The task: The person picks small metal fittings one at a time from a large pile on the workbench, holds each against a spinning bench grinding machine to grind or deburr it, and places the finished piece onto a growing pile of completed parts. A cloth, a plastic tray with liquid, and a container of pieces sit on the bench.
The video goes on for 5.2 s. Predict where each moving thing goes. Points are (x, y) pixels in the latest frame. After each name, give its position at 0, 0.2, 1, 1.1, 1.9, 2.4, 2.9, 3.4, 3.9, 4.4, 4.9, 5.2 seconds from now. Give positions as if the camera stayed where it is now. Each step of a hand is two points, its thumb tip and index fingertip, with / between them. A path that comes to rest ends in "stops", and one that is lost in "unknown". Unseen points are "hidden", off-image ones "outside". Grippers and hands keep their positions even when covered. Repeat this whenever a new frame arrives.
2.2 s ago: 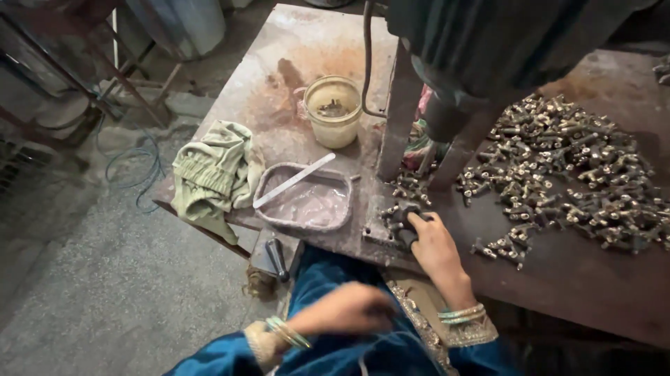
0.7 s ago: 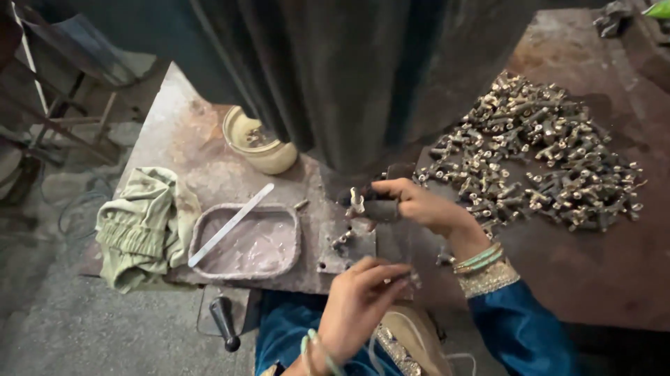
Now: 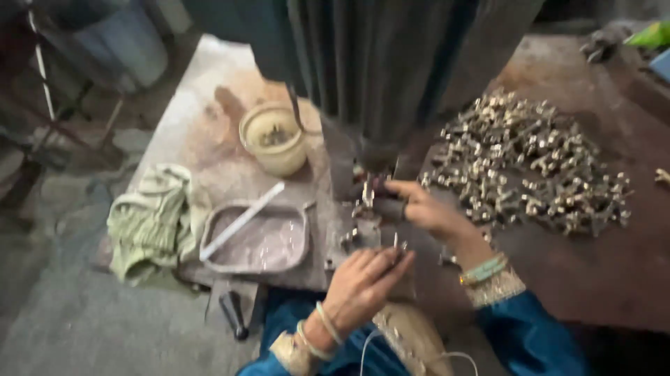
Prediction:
small brass fitting: (349, 238) (349, 238) (349, 238) (349, 238) (349, 238) (346, 234) (343, 230) (338, 237) (305, 184) (270, 129) hidden hidden
small brass fitting: (367, 194) (375, 187) (384, 198) (382, 194) (379, 192) (378, 195) (377, 192) (377, 199) (380, 219) (357, 235) (351, 235) (347, 234)
small brass fitting: (399, 249) (366, 224) (362, 242) (362, 242) (362, 242) (362, 242) (362, 242) (362, 242) (362, 242) (369, 217) (377, 189) (376, 197)
small metal pin: hidden (401, 234) hidden hidden (350, 252) hidden hidden hidden hidden hidden hidden hidden
left hand: (390, 276)/(411, 251) (372, 258)/(378, 230) (290, 254)/(296, 237) (287, 250)/(291, 239) (345, 267)/(343, 257) (355, 253)/(360, 229) (344, 243)/(338, 223) (337, 243)/(332, 223) (342, 224)/(350, 200) (283, 161)/(280, 143) (364, 205)/(361, 183) (404, 255)/(406, 252)
right hand: (391, 207)/(371, 189) (390, 205)/(371, 188) (392, 223)/(392, 198) (391, 223)/(390, 197) (391, 218)/(383, 192) (387, 214)/(378, 190) (386, 217)/(375, 188) (388, 218)/(377, 195) (399, 234)/(389, 205) (396, 256)/(375, 237) (384, 215)/(384, 196) (390, 214)/(387, 197)

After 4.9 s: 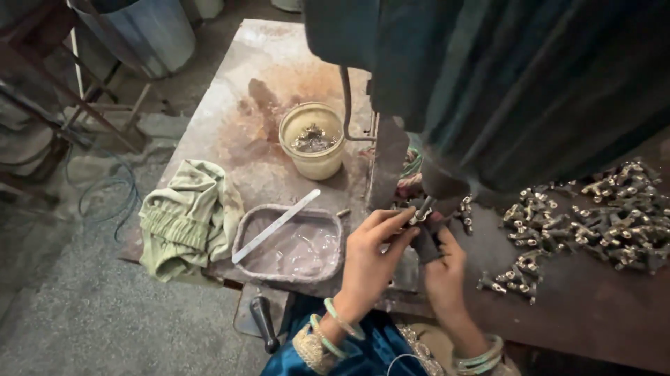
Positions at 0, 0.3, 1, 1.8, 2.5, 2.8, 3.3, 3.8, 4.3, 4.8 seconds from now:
small brass fitting: hidden hidden (496, 291) (528, 295) (420, 251) (391, 272) stops
small metal pin: hidden hidden hidden hidden (428, 247) (409, 249) (376, 254) (339, 259) hidden hidden
left hand: (411, 232)/(410, 209) (433, 279)/(436, 275) (434, 295)/(440, 282) (439, 284)/(446, 265) (415, 266)/(418, 252) (445, 268)/(446, 268) (310, 266)/(314, 253) (331, 271)/(333, 265) (377, 292)/(375, 280) (380, 271)/(374, 250)
right hand: (421, 238)/(420, 218) (424, 236)/(421, 218) (421, 229)/(403, 213) (427, 228)/(404, 205) (426, 232)/(409, 210) (428, 233)/(413, 208) (425, 250)/(422, 220) (425, 258)/(418, 225) (430, 236)/(429, 215) (441, 253)/(445, 229)

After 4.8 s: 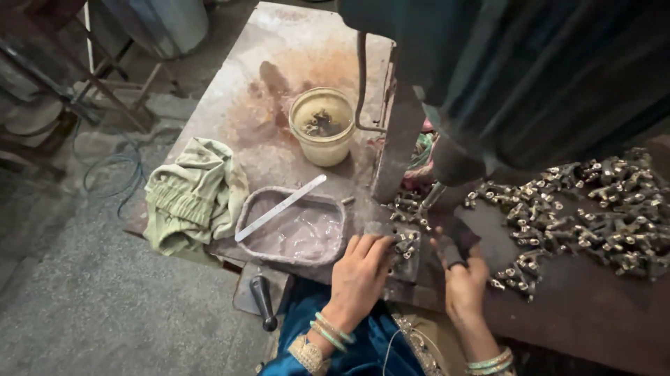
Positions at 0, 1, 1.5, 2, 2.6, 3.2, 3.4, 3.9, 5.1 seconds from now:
small brass fitting: (401, 240) (401, 240) (401, 240) (390, 245) (376, 251) (429, 207) (391, 237) (337, 131) hidden
small brass fitting: (427, 212) (423, 214) (425, 208) (428, 207) (426, 209) (419, 242) (417, 251) (396, 232) (387, 233)
small brass fitting: (406, 253) (406, 253) (406, 253) (406, 253) (406, 253) (406, 253) (406, 253) hidden (435, 211)
left hand: (394, 258)/(389, 238) (421, 226)/(417, 211) (389, 274)/(402, 250) (384, 266)/(390, 234) (379, 258)/(378, 241) (400, 224)/(391, 188) (384, 255)/(403, 228) (341, 160)/(337, 138) (523, 222)/(531, 215)
right hand: (453, 246)/(459, 223) (428, 252)/(424, 221) (436, 232)/(433, 204) (426, 231)/(420, 214) (433, 226)/(422, 207) (435, 232)/(430, 211) (437, 260)/(430, 234) (434, 282)/(417, 251) (431, 241)/(429, 205)

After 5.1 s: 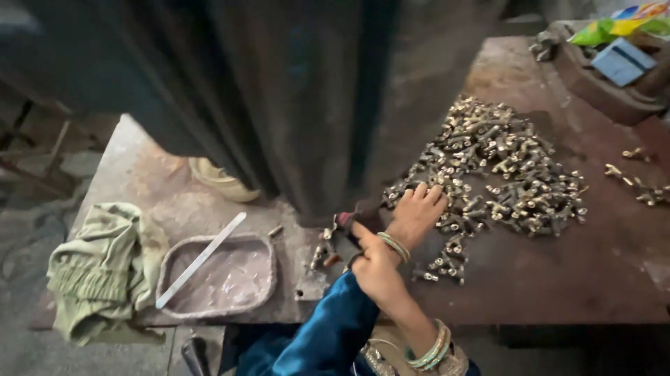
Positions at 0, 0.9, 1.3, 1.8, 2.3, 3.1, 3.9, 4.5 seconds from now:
small brass fitting: (328, 233) (314, 251) (280, 261) (265, 281) (245, 265) (118, 318) hidden hidden
small brass fitting: hidden (396, 297) (362, 287) (320, 276) stops
small metal pin: hidden hidden hidden hidden (303, 300) (254, 284) hidden hidden
left hand: (436, 208)/(441, 199) (391, 290)/(388, 276) (348, 297)/(355, 272) (371, 272)/(371, 254) (308, 324)/(308, 305) (245, 287)/(245, 278) (308, 296)/(302, 289) (325, 297)/(330, 273)
right hand: (354, 252)/(343, 217) (354, 236)/(335, 210) (343, 235)/(323, 219) (356, 235)/(331, 211) (359, 251)/(348, 223) (349, 253)/(339, 231) (382, 237)/(386, 212) (382, 279)/(374, 252)

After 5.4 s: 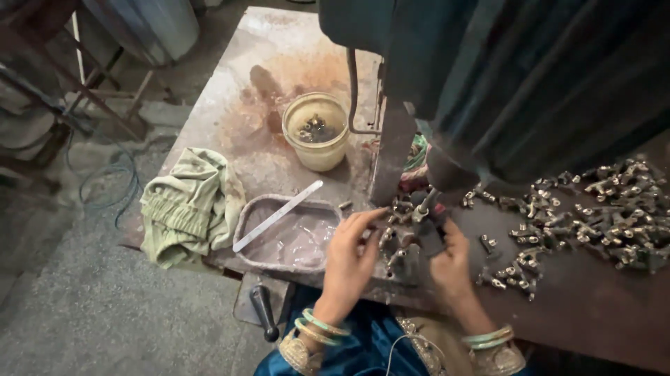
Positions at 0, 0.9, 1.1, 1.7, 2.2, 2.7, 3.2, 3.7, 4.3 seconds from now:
small brass fitting: (387, 238) hidden hidden (367, 256) (413, 213) (349, 190) hidden hidden hidden
small brass fitting: (421, 212) (418, 211) (418, 208) (420, 212) (401, 230) (386, 244) (383, 241) stops
small brass fitting: (397, 260) (397, 260) (397, 260) (397, 260) (397, 260) (406, 242) (416, 224) (405, 214) (413, 210)
left hand: (380, 238)/(387, 214) (386, 253)/(382, 227) (385, 253)/(384, 233) (372, 261)/(367, 241) (404, 246)/(408, 223) (355, 203)/(355, 186) (413, 242)/(410, 218) (448, 284)/(450, 275) (434, 308)/(442, 301)
right hand: (425, 230)/(421, 209) (422, 235)/(415, 219) (424, 236)/(418, 215) (423, 230)/(416, 218) (433, 248)/(429, 229) (437, 282)/(416, 254) (426, 258)/(416, 223) (432, 240)/(427, 218) (426, 221)/(409, 211)

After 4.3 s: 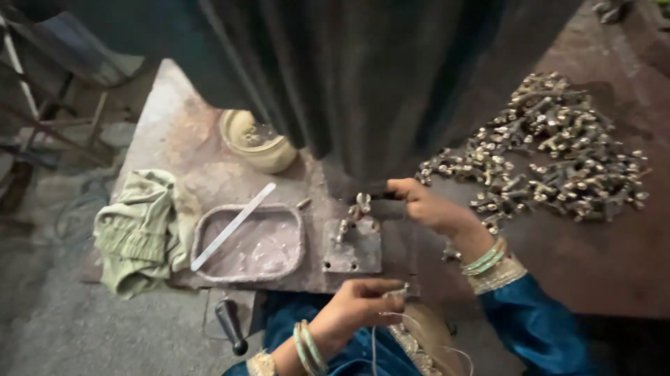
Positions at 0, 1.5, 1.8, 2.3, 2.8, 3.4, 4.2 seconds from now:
small brass fitting: (398, 296) (388, 255) (364, 249) (358, 247) stops
small metal pin: hidden hidden (409, 240) hidden hidden (293, 258) hidden
left hand: (397, 298)/(407, 289) (371, 286)/(386, 258) (369, 284)/(375, 259) (420, 234)/(419, 233) (276, 278)/(282, 260) (286, 268)/(287, 259) (347, 269)/(338, 263)
right hand: (377, 211)/(360, 203) (379, 214)/(361, 196) (376, 214)/(360, 200) (383, 213)/(365, 197) (385, 232)/(374, 205) (390, 237)/(380, 207) (394, 234)/(384, 203)

